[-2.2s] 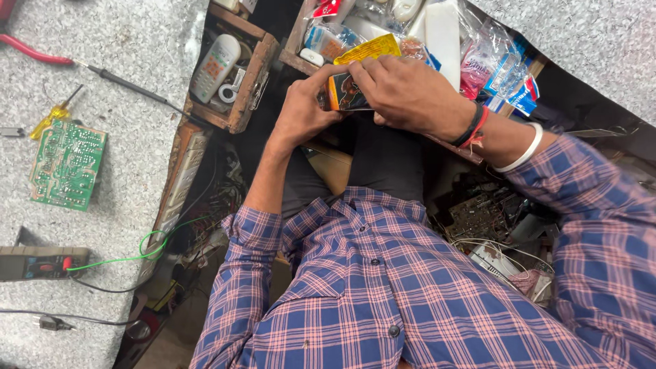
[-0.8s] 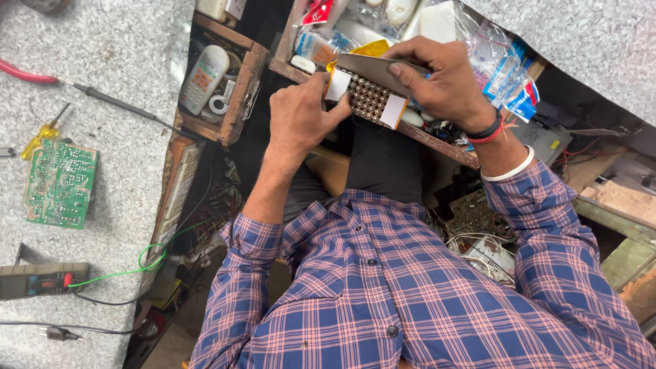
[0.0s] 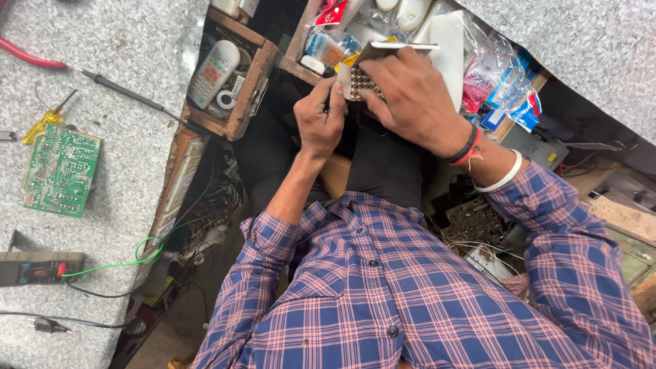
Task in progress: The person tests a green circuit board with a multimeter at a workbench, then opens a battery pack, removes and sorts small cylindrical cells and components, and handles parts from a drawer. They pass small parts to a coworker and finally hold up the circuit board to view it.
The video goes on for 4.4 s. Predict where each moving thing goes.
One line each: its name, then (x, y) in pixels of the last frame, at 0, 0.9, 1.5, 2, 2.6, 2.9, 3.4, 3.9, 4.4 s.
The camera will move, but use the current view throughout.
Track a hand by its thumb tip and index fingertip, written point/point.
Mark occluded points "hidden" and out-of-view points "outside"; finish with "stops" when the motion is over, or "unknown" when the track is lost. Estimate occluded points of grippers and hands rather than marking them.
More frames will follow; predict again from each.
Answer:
black and orange battery box: (364, 80) (379, 89) (389, 94) (382, 115) stops
shrink-wrapped strip of batteries: hidden hidden (410, 42) (347, 86) (364, 111) (372, 110) (357, 101) (334, 86) (340, 85)
left hand: (340, 83)/(345, 79) (355, 84)/(356, 79) (368, 74)/(356, 69) (347, 84)/(341, 87) (365, 109)/(354, 109) (366, 109)/(358, 110) (352, 103)/(344, 103) (327, 88)/(321, 88) (336, 78)/(340, 88)
right hand: (366, 96)/(365, 69) (373, 86)/(371, 70) (411, 41)/(411, 18) (361, 107)/(353, 74) (370, 106)/(371, 91) (398, 82)/(384, 78) (357, 107)/(363, 81) (339, 118)/(325, 74) (346, 96)/(340, 81)

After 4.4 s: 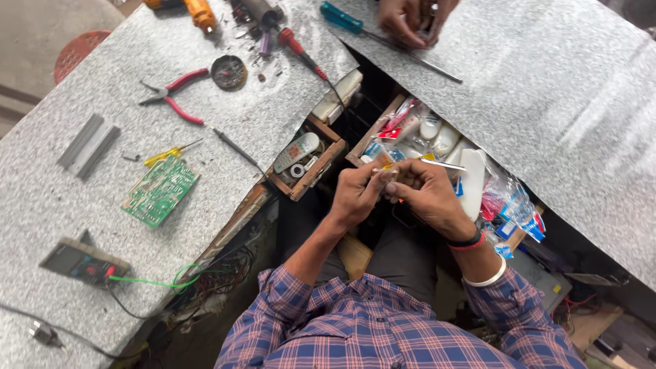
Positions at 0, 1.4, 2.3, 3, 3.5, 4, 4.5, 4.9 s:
shrink-wrapped strip of batteries: (386, 178) (396, 184) (342, 195) (352, 201) (352, 198) (395, 203) (429, 227) (441, 203)
left hand: (386, 171)/(385, 181) (395, 195)/(389, 187) (358, 191)/(351, 200) (368, 200)/(361, 207) (369, 198)/(361, 206) (395, 189)/(398, 194) (426, 211)/(424, 203) (448, 207)/(430, 164)
right hand: (390, 187)/(386, 176) (398, 159)/(397, 169) (455, 18)/(454, 20) unknown

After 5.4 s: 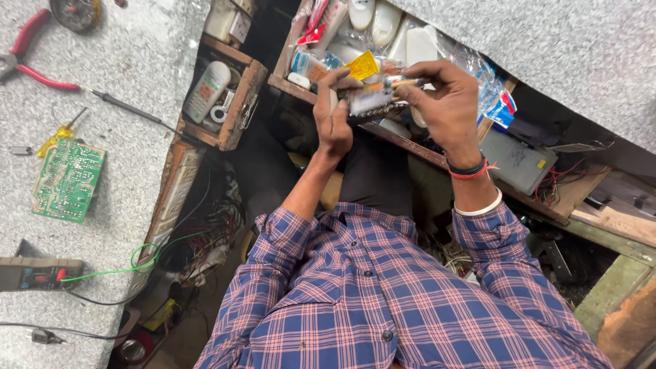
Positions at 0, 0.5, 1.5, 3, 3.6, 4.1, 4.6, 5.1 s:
black and orange battery box: (369, 101) (368, 103) (373, 98) (354, 95) (394, 115) (370, 101) stops
shrink-wrapped strip of batteries: (404, 84) (384, 105) (380, 120) (480, 116) hidden hidden hidden hidden
long white remote control: (421, 51) (421, 51) (421, 51) (421, 51) (423, 69) (411, 53) stops
left hand: (344, 103)/(343, 67) (341, 94)/(330, 65) (374, 127)/(336, 66) (328, 103)/(341, 72) (373, 121)/(393, 75) (359, 101)/(362, 68) (348, 94)/(366, 64) (349, 97)/(357, 70)
right hand: (399, 90)/(406, 73) (385, 116)/(388, 94) (376, 126)/(371, 108) (489, 92)/(476, 97) (413, 136)/(417, 115) (400, 100)/(402, 86) (394, 117)/(388, 90) (393, 106)/(387, 88)

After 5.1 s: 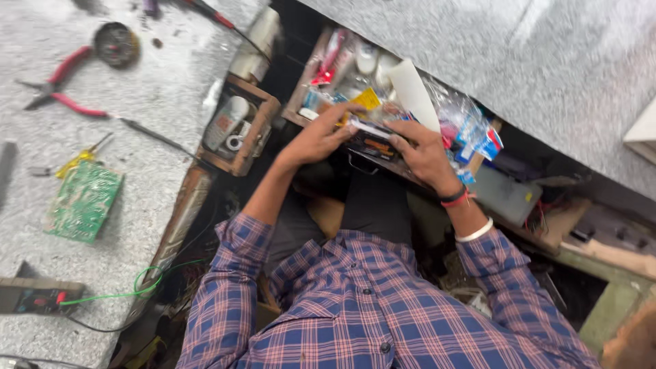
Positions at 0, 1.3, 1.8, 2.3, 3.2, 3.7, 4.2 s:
black and orange battery box: (373, 139) (368, 149) (284, 119) (310, 130) (344, 132) (362, 136) (371, 141)
left hand: (353, 132)/(361, 108) (365, 154)/(365, 126) (288, 125)/(290, 103) (315, 132)/(315, 115) (352, 139)/(339, 108) (358, 152)/(358, 116) (351, 161)/(373, 113)
right hand: (393, 140)/(387, 125) (387, 167)/(382, 149) (442, 150)/(436, 146) (400, 164)/(388, 160) (362, 128)/(363, 115) (367, 146)/(368, 145) (366, 151)/(374, 155)

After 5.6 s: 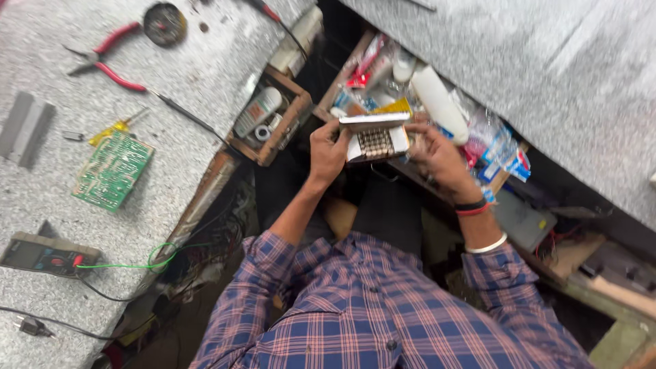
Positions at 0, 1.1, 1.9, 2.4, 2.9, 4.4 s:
left hand: (352, 125)/(353, 120) (345, 152)/(360, 120) (350, 148)/(347, 115) (347, 146)/(348, 121) (369, 138)/(353, 106) (356, 147)/(369, 125)
right hand: (410, 146)/(405, 132) (387, 136)/(390, 127) (374, 147)/(374, 135) (367, 152)/(361, 141) (412, 130)/(410, 115) (386, 160)/(385, 131)

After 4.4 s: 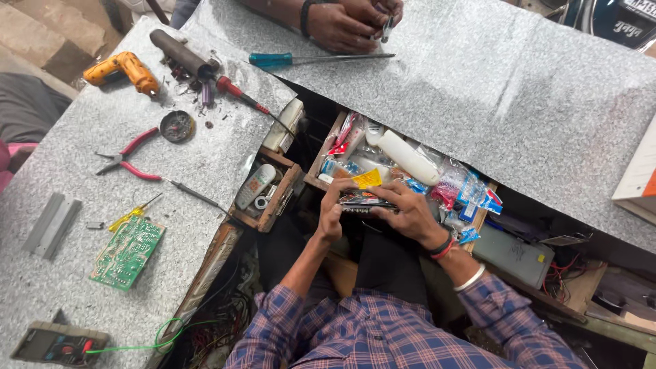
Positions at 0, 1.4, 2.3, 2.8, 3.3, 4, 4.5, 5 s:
black and orange battery box: (367, 203) (380, 206) (379, 205) (382, 204) (382, 201) (381, 203) (383, 205) (377, 206)
left hand: (345, 205)/(354, 185) (364, 221)/(370, 207) (374, 217)/(371, 204) (367, 217)/(377, 196) (375, 215)/(381, 191) (374, 219)/(385, 192) (373, 224)/(389, 192) (373, 219)/(382, 182)
right hand: (375, 214)/(369, 189) (387, 220)/(377, 201) (387, 220)/(380, 205) (388, 221)/(378, 206) (394, 217)/(380, 204) (392, 216)/(397, 210) (384, 218)/(390, 213) (380, 217)/(380, 211)

